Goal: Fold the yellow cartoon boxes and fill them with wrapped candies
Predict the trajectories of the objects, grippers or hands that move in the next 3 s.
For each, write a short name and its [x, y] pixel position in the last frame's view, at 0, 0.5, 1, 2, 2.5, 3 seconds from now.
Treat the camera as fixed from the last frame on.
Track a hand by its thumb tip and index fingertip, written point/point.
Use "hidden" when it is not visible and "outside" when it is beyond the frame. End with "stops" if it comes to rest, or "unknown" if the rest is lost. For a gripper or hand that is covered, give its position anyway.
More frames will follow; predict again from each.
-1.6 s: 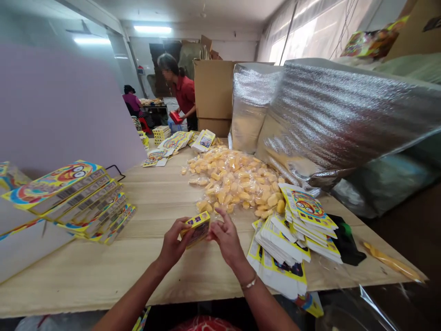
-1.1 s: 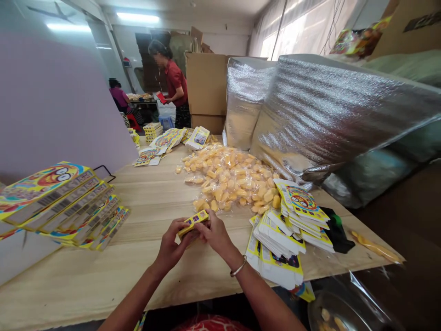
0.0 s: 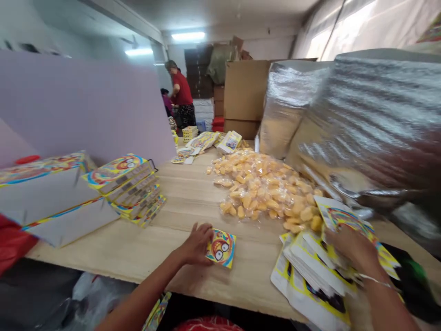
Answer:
yellow cartoon box: [220, 247] [122, 160] [136, 156] stops
yellow cartoon box: hidden hidden [245, 224] hidden hidden [226, 264]
left hand: [210, 268]/[213, 242] [136, 167]/[110, 156] [207, 224]/[196, 196] unknown

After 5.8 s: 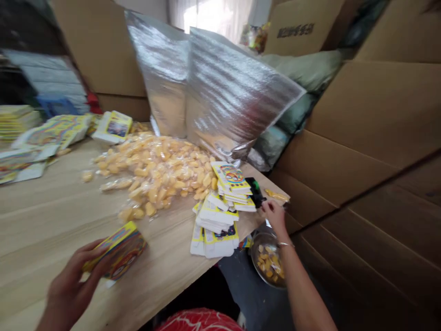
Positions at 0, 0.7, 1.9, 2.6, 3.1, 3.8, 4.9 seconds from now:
yellow cartoon box: [121, 253] [116, 251] [83, 288] [79, 293] [76, 297] [70, 304] [68, 308]
wrapped yellow candy: hidden hidden hidden [119, 215] [121, 243] hidden hidden
wrapped yellow candy: hidden hidden hidden hidden [128, 215] [125, 215] [107, 277]
left hand: [113, 257]/[109, 250] [109, 259]/[110, 257] [80, 320]/[80, 291] outside/[78, 297] outside/[73, 302] outside/[81, 284] outside/[82, 284]
right hand: [263, 201]/[264, 206] [120, 242]/[134, 220] [116, 229]/[115, 225] [118, 225]/[113, 224] [125, 246]/[118, 247] [117, 237]/[112, 230] [141, 233]/[139, 233]

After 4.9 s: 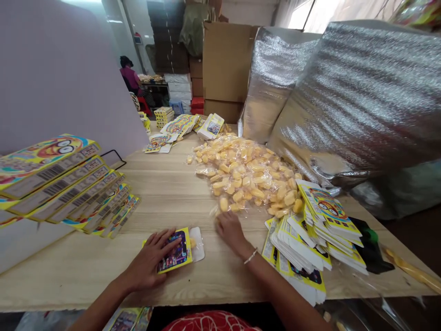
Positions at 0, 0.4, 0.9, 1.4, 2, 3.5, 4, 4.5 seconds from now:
yellow cartoon box: [172, 250] [172, 250] [174, 249] [170, 245] [196, 286] hidden hidden [208, 239]
wrapped yellow candy: [217, 212] [195, 242] [195, 251] hidden hidden hidden hidden hidden
left hand: [163, 272]/[181, 239] [166, 272]/[181, 237] [167, 273]/[182, 240] [167, 270]/[180, 238] [189, 256]/[181, 235] unknown
right hand: [219, 222]/[217, 221] [198, 241]/[196, 240] [191, 245]/[188, 222] [181, 247]/[186, 224] [207, 245]/[205, 243] [323, 260]/[316, 248] unknown

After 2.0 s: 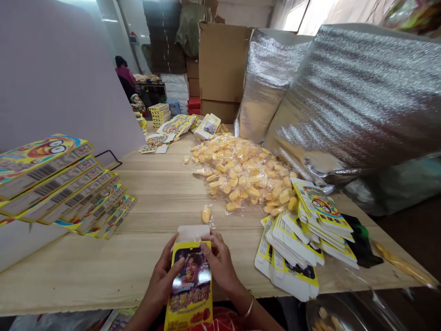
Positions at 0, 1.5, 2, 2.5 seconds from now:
yellow cartoon box: [190, 283] hidden hidden [204, 237]
right hand: [203, 243]/[200, 241] [315, 255]/[309, 244] unknown

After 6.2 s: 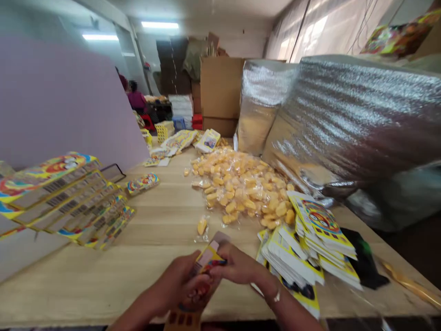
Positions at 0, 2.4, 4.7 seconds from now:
yellow cartoon box: [203, 276] [201, 235] hidden
left hand: [211, 281]/[210, 275] [195, 228]/[194, 231] unknown
right hand: [210, 277]/[209, 281] [211, 231]/[210, 235] [394, 291]/[394, 302]

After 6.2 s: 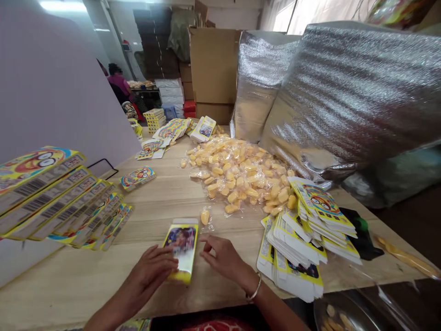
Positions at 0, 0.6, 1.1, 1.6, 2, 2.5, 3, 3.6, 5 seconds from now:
yellow cartoon box: [181, 250] [174, 246] [176, 248] [169, 251] [169, 252] [165, 260] [165, 255] stops
wrapped yellow candy: [205, 217] [210, 220] [192, 227] [189, 231] hidden hidden hidden hidden hidden
wrapped yellow candy: hidden hidden hidden [201, 210] [193, 244] hidden hidden hidden hidden
wrapped yellow candy: hidden hidden hidden hidden [211, 193] [207, 190] [208, 229] [189, 237] hidden
left hand: [170, 273]/[179, 267] [166, 267]/[169, 244] [167, 270]/[173, 248] [159, 273]/[168, 248] [160, 273]/[168, 249] [153, 278]/[162, 251] [156, 277]/[164, 252] [158, 277]/[164, 252] [157, 278]/[169, 243]
right hand: [204, 253]/[199, 243] [211, 226]/[205, 220] [189, 237]/[188, 222] [208, 212]/[205, 214] [198, 248]/[191, 239] [203, 201]/[200, 196] [206, 237]/[200, 231] [187, 246]/[184, 225] [189, 259]/[180, 251]

